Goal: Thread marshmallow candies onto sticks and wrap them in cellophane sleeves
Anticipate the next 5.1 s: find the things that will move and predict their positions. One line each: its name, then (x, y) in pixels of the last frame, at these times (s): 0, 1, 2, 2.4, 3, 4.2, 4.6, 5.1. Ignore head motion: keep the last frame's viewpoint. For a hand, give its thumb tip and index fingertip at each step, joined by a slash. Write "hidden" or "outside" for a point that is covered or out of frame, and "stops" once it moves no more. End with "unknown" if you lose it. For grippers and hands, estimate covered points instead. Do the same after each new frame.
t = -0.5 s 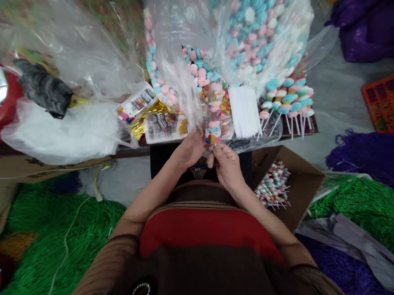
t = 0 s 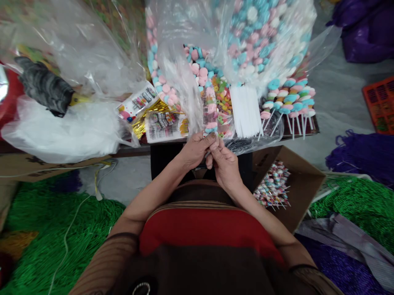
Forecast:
marshmallow candy skewer: (211, 113) (219, 132) (218, 123) (216, 109) (200, 123) (198, 130) (195, 120) (206, 106)
printed cellophane sleeve: (211, 113) (236, 115) (219, 118) (216, 112) (200, 123) (198, 130) (195, 121) (206, 110)
left hand: (221, 132)/(213, 146) (227, 136)/(219, 148) (217, 137)/(215, 149) (196, 131)/(197, 131) (188, 101)/(196, 102) (189, 108)/(189, 105) (189, 102)/(179, 86) (207, 133)/(200, 144)
right hand: (212, 146)/(209, 157) (225, 113)/(225, 116) (210, 130)/(210, 141) (211, 135)/(206, 145) (203, 143)/(201, 154) (197, 149)/(196, 146) (205, 149)/(200, 153) (208, 143)/(203, 149)

